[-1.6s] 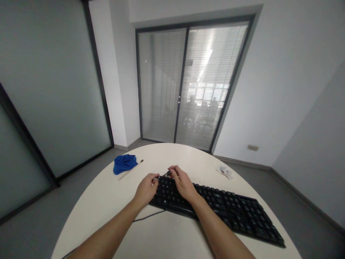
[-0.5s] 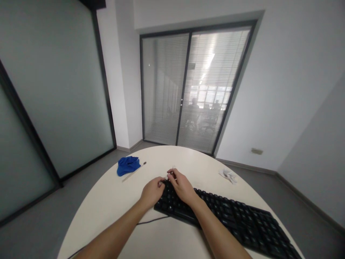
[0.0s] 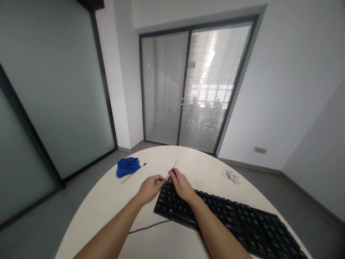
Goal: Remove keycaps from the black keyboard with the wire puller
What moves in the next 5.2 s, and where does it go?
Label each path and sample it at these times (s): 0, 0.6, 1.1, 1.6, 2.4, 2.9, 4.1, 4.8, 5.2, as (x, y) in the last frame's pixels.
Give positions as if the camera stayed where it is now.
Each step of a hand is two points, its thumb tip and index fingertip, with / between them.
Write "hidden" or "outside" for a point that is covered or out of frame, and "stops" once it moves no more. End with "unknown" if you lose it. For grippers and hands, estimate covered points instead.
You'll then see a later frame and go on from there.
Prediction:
wire keycap puller: (173, 170) (173, 172) (174, 170) (171, 170) (165, 174) (173, 169) (178, 169) stops
black keycap: hidden hidden hidden hidden hidden (166, 176) (161, 176) (168, 166) (168, 166)
left hand: (165, 181)/(165, 182) (162, 183)/(165, 181) (163, 183)/(165, 181) (163, 182)/(165, 181) (163, 181)/(163, 186) (165, 182)/(167, 181) (162, 180)/(163, 175) (168, 168)/(170, 166) (168, 168)/(170, 164)
right hand: (170, 172)/(169, 177) (171, 171)/(170, 176) (173, 168)/(171, 174) (169, 171)/(168, 176) (163, 178)/(165, 181) (172, 168)/(170, 173) (176, 165)/(173, 173) stops

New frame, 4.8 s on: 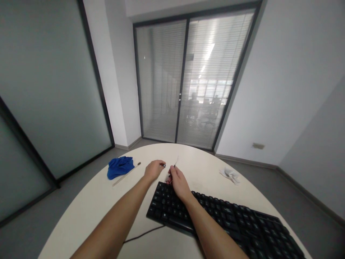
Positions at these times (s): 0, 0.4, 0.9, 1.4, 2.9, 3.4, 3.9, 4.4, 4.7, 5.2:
wire keycap puller: (174, 168) (173, 167) (174, 168) (173, 171) (182, 171) (176, 174) (175, 173) (172, 176) stops
left hand: (164, 167)/(166, 165) (164, 168)/(166, 163) (160, 168)/(161, 164) (164, 183)/(168, 182) (168, 180)/(170, 181) (168, 181)/(171, 183) (168, 180)/(170, 182) (168, 181)/(170, 183) (168, 181)/(170, 182) (169, 185)/(172, 183)
right hand: (172, 165)/(169, 174) (172, 166)/(168, 174) (172, 165)/(169, 173) (169, 171)/(171, 177) (178, 171)/(175, 174) (173, 176)/(171, 181) (172, 176)/(172, 182) (171, 178)/(171, 186) (169, 181)/(166, 181) (171, 180)/(169, 183)

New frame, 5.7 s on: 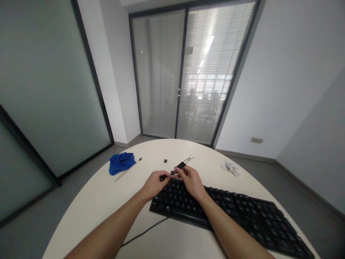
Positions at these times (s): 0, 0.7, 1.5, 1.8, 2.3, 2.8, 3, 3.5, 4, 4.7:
black keycap: (172, 173) (170, 174) (168, 172) (167, 173) (172, 168) (171, 161) (169, 161) (160, 159) (163, 160) (158, 159)
left hand: (171, 178)/(173, 178) (172, 177)/(174, 174) (168, 172)/(170, 169) (167, 173)/(170, 170) (171, 169)/(174, 168) (172, 162)/(175, 161) (170, 162)/(172, 161) (160, 161)/(164, 160) (163, 160)/(166, 159) (158, 161)/(160, 159)
right hand: (176, 168)/(175, 170) (174, 172)/(172, 177) (174, 172)/(171, 173) (178, 168)/(178, 173) stops

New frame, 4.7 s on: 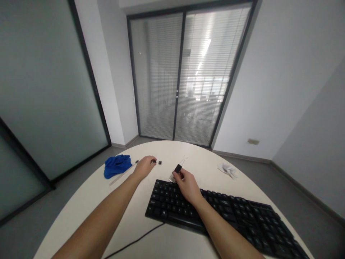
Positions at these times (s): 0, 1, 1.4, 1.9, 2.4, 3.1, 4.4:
wire keycap puller: (178, 168) (178, 169) (177, 169) (172, 174) (173, 173) (173, 172) (174, 174)
left hand: (155, 163)/(157, 161) (155, 165)/(157, 158) (161, 171)/(164, 166) (165, 187)/(170, 178) (166, 187)/(171, 178) (168, 186)/(171, 181) (168, 185)/(168, 182)
right hand: (175, 172)/(174, 177) (174, 172)/(173, 176) (174, 173)/(172, 176) (170, 178)/(170, 182) (171, 178)/(171, 183) (169, 177)/(168, 182) (168, 179)/(168, 183)

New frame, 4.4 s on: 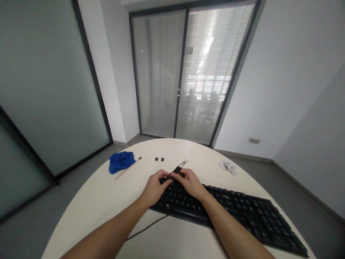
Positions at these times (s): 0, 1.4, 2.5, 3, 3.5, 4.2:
wire keycap puller: (177, 170) (176, 170) (167, 186) (158, 170) (160, 168) (159, 167)
black keycap: hidden hidden (171, 175) (171, 173) (176, 169) (165, 158)
left hand: (172, 180)/(172, 177) (171, 178)/(174, 174) (169, 176)/(169, 176) (166, 173)/(167, 174) stops
right hand: (172, 173)/(171, 178) (172, 174)/(168, 175) (172, 176)/(169, 173) (173, 175)/(172, 174) (177, 169)/(174, 168) (166, 158)/(164, 156)

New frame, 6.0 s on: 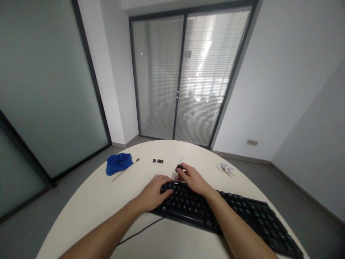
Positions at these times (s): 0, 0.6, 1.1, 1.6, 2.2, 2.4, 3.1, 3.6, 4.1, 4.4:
wire keycap puller: (180, 167) (176, 173) (181, 167) (177, 172) (177, 174) (177, 173) (177, 175) (179, 170) stops
black keycap: hidden hidden hidden hidden (167, 180) (167, 179) (166, 178) (160, 177) (159, 175) (166, 169)
left hand: (171, 191)/(175, 182) (168, 189)/(170, 184) (171, 188)/(173, 182) (171, 185)/(172, 183) (169, 183)/(172, 178) (169, 182)/(172, 177) (165, 177)/(169, 175) (164, 178)/(167, 176) (160, 177)/(163, 175) (167, 171)/(170, 170)
right hand: (177, 170)/(177, 174) (174, 178)/(174, 180) (178, 170)/(176, 173) (174, 176)/(171, 177) (173, 178)/(169, 179) (174, 177)/(170, 180) (174, 180)/(170, 183) (175, 174)/(172, 176) stops

